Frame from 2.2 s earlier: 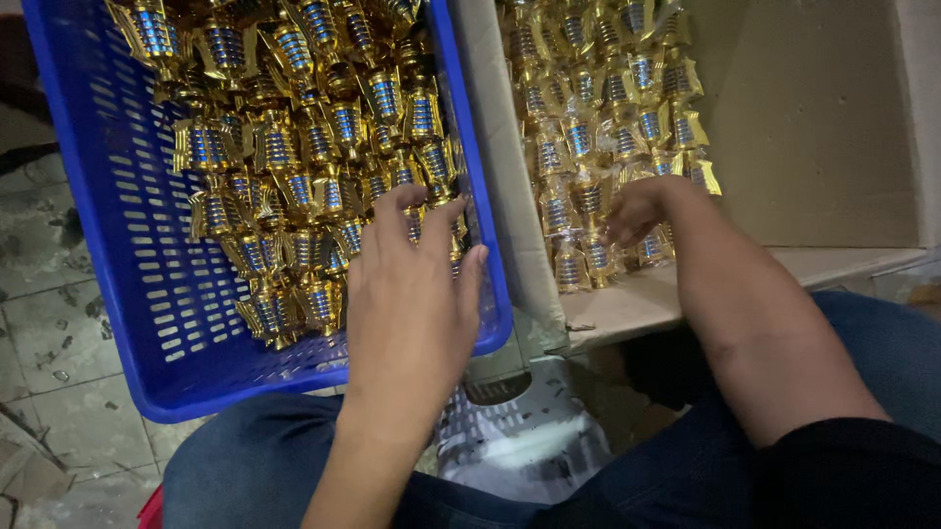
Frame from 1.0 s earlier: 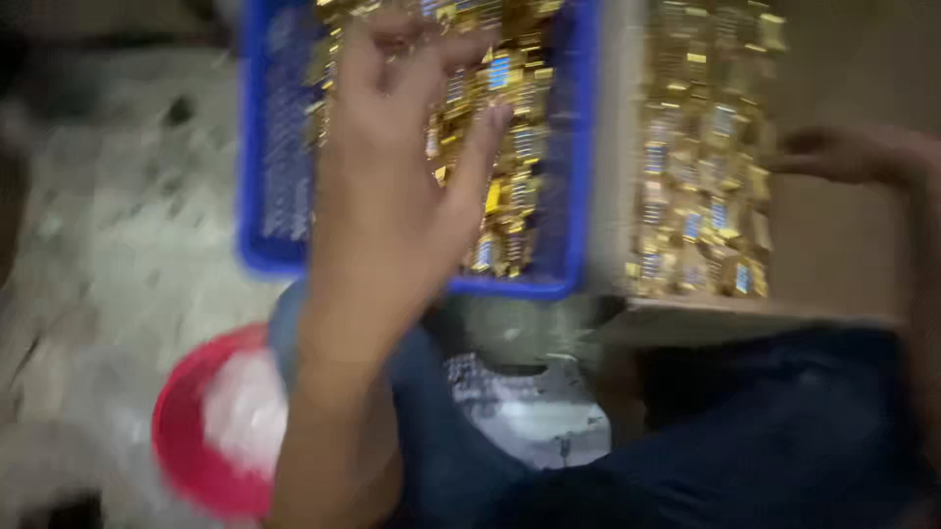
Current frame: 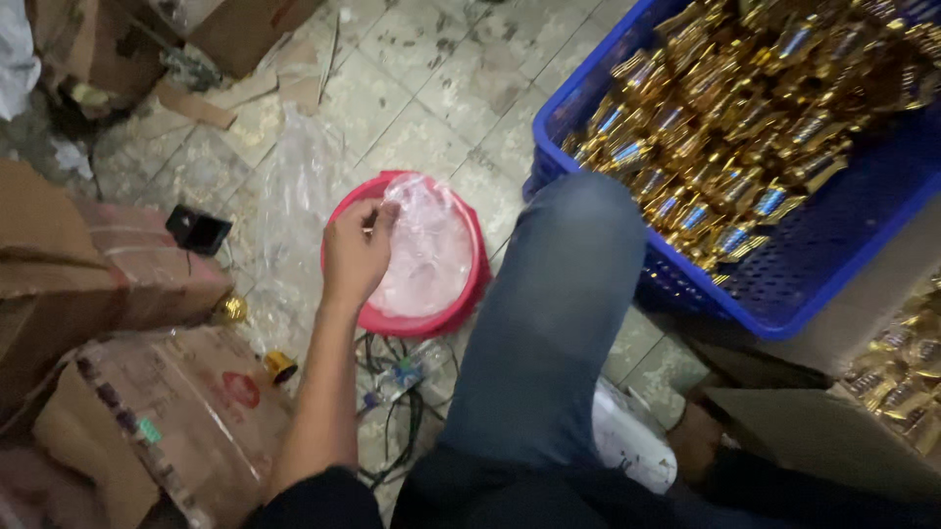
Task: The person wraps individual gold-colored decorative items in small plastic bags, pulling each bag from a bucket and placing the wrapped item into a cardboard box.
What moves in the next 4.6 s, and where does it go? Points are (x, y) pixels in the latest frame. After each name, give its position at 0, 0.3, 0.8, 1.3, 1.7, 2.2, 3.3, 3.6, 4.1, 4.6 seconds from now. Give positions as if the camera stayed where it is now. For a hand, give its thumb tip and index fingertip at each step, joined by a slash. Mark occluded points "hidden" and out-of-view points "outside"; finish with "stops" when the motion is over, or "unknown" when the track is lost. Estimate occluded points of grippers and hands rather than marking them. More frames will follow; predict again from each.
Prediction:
small clear plastic bag: (421, 217) (796, 252) outside outside (865, 179) hidden (934, 301) (939, 287) (852, 250) (901, 232)
gold trophy ornament with blue stripes: hidden hidden hidden hidden hidden hidden outside (935, 307) (902, 271) (870, 234)
left hand: (398, 209)/(400, 214) (703, 221)/(686, 235) outside (901, 140)/(923, 141) (897, 99)/(913, 112) (725, 60)/(741, 71) (904, 328)/outside (846, 303)/outside (835, 315)/outside (856, 132)/(901, 132)
right hand: (841, 367)/(855, 255) (775, 380)/(829, 258) outside outside (868, 189)/(877, 152) (715, 201)/(761, 204) outside (888, 338)/outside (834, 281)/(836, 260) (892, 295)/(927, 305)

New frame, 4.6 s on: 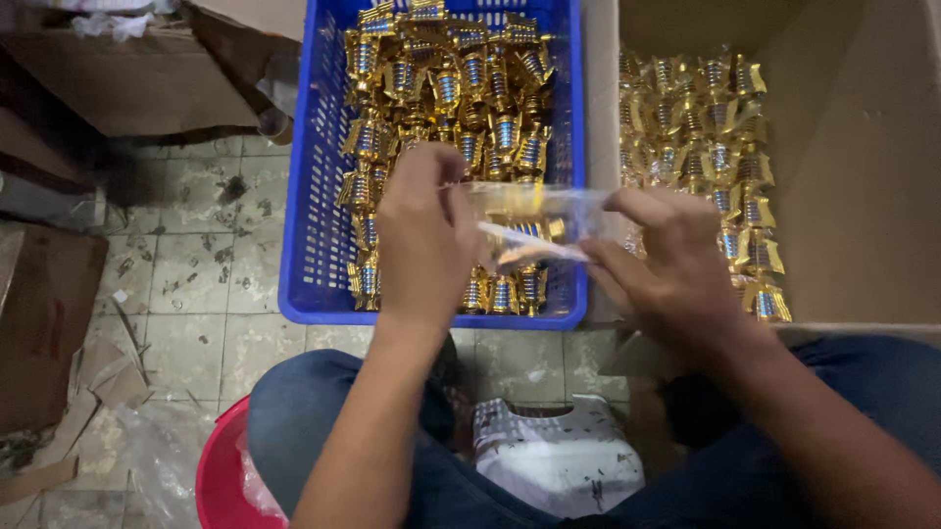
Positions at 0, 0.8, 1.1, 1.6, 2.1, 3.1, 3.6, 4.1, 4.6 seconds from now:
small clear plastic bag: (537, 223) (667, 228) (685, 214) (665, 214) (640, 217) (648, 226) (659, 212) (713, 138) (693, 136)
gold trophy ornament with blue stripes: (522, 238) (633, 275) (665, 259) (652, 241) (639, 257) (642, 243) (658, 224) (711, 146) (693, 136)
left hand: (447, 188)/(466, 174) (630, 238)/(611, 180) (628, 202)/(628, 153) (588, 144)/(615, 178) (666, 213)/(653, 169) (651, 192)/(613, 215) (589, 151)/(573, 181) (666, 195)/(660, 201) (632, 211)/(635, 188)
right hand: (581, 258)/(602, 252) (724, 232)/(695, 176) (797, 168)/(753, 174) (717, 191)/(700, 152) (646, 231)/(688, 167) (644, 235)/(656, 198) (720, 177)/(717, 179) (715, 120)/(690, 107) (669, 135)/(733, 125)

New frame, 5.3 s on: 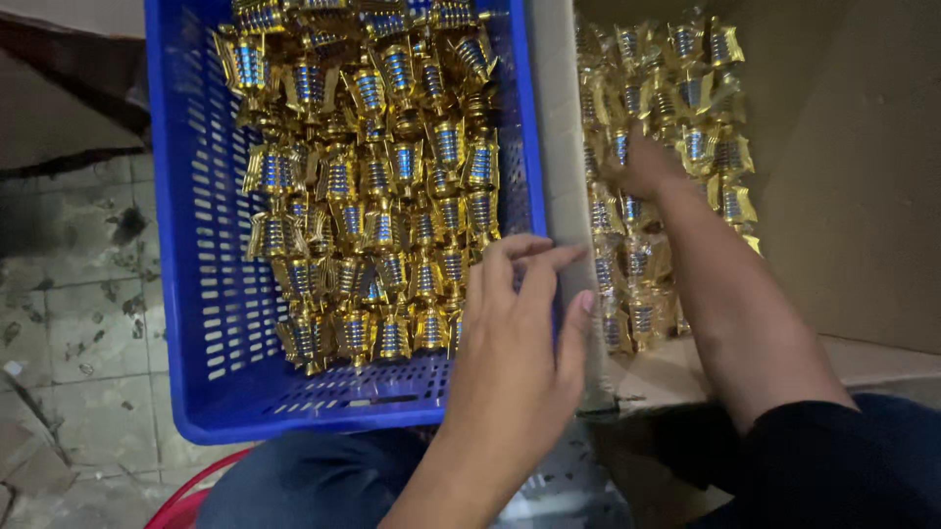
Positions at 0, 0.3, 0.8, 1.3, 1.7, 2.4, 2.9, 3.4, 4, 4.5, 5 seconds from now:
small clear plastic bag: hidden hidden hidden hidden outside outside outside (554, 366) (492, 275) (551, 378) (547, 332)
gold trophy ornament with blue stripes: hidden hidden hidden hidden hidden hidden (453, 382) (705, 419) (654, 364) (629, 385) (571, 336)
left hand: (583, 298)/(581, 252) (582, 298)/(579, 249) outside outside/(284, 517) outside outside outside (519, 415)/(464, 342) (429, 344)/(441, 248) (546, 401)/(579, 307) (519, 395)/(563, 287)
right hand: (602, 174)/(631, 130) (604, 162)/(627, 116) (662, 6)/(654, 58) (415, 338)/(390, 334) (441, 323)/(420, 311) (412, 317)/(424, 319) (433, 356)/(404, 295) (684, 348)/(669, 343) (694, 306)/(632, 284) (586, 446)/(639, 341) (557, 367)/(568, 298)

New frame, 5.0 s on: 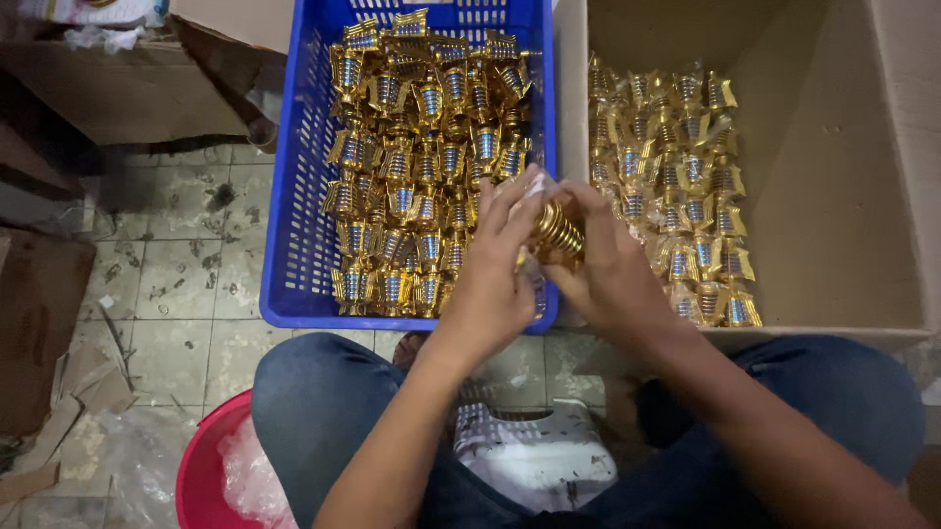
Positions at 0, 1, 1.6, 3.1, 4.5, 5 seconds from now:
small clear plastic bag: (538, 220) (533, 206) (513, 225) (564, 193) (600, 201) (562, 231)
gold trophy ornament with blue stripes: (556, 232) (530, 231) (505, 240) (558, 200) (589, 205) (547, 238)
left hand: (516, 272)/(550, 184) (507, 255)/(541, 181) (476, 232)/(463, 205) (599, 263)/(532, 193) (604, 260)/(515, 179) (587, 263)/(561, 193)
right hand: (546, 265)/(553, 196) (526, 268)/(541, 220) (582, 257)/(594, 251) (564, 222)/(563, 208) (588, 216)/(631, 185) (595, 228)/(606, 232)

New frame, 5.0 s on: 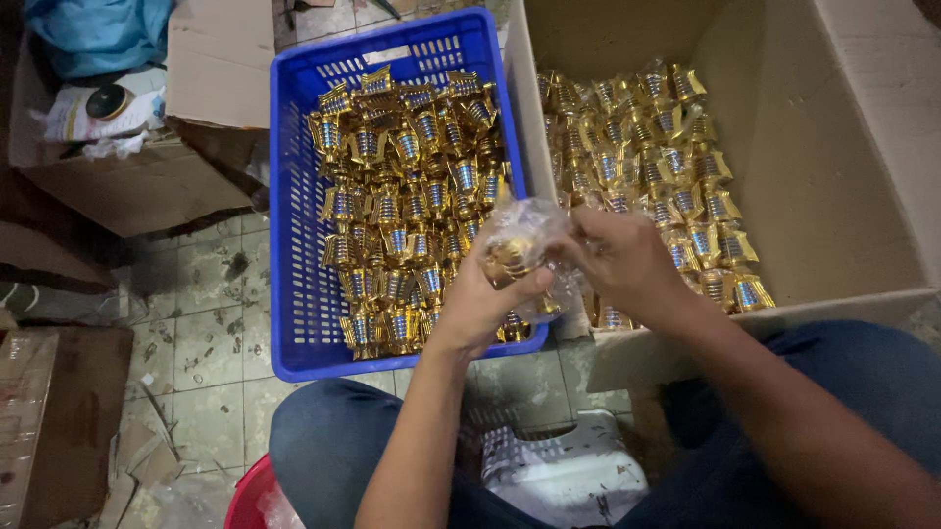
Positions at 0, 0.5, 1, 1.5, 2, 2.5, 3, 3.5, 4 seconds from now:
small clear plastic bag: (529, 253) (531, 253) (546, 250) (538, 267) (531, 247) (555, 241) (545, 240) (561, 225) (528, 243)
gold trophy ornament with blue stripes: (516, 262) (511, 255) (538, 246) (527, 267) (528, 254) (555, 251) (545, 255) (553, 256) (525, 276)
left hand: (550, 281)/(524, 216) (555, 274)/(489, 189) (547, 258)/(480, 188) (500, 240)/(485, 220) (473, 230)/(476, 203) (485, 237)/(485, 221) (562, 288)/(521, 223) (551, 276)/(499, 206) (451, 221)/(500, 237)
right hand: (559, 245)/(573, 246) (574, 254)/(556, 240) (543, 286)/(546, 215) (528, 323)/(526, 247) (549, 283)/(541, 220) (574, 246)/(534, 208) (581, 227)/(570, 219) (570, 226)/(556, 219) (579, 213)/(555, 210)

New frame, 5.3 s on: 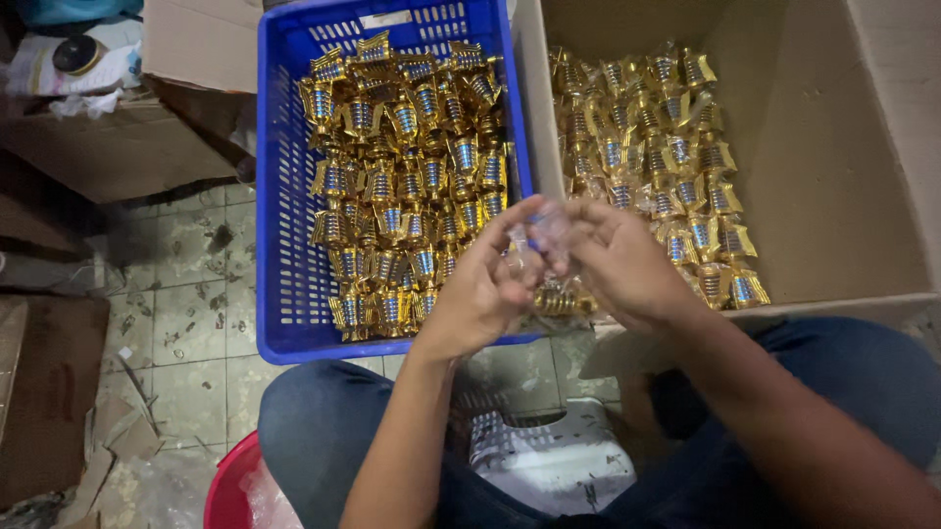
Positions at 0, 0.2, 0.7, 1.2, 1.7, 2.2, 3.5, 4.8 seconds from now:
small clear plastic bag: (547, 262) (552, 255) (543, 262) (536, 274) (537, 263) (509, 269) (531, 274) (616, 96)
gold trophy ornament with blue stripes: (556, 297) (553, 278) (552, 285) (539, 301) (549, 290) hidden (530, 264) (616, 100)
left hand: (550, 274)/(544, 205) (514, 229)/(550, 229) (527, 250)/(560, 239) (538, 257)/(525, 254) (528, 256)/(505, 280) (522, 260)/(505, 265) (499, 244)/(486, 256) (544, 276)/(544, 253)
right hand: (558, 232)/(552, 213) (581, 218)/(564, 205) (551, 228)/(531, 205) (555, 270)/(549, 219) (538, 238)/(548, 209) (530, 259)/(506, 247) (535, 247)/(553, 225) (596, 95)/(638, 92)

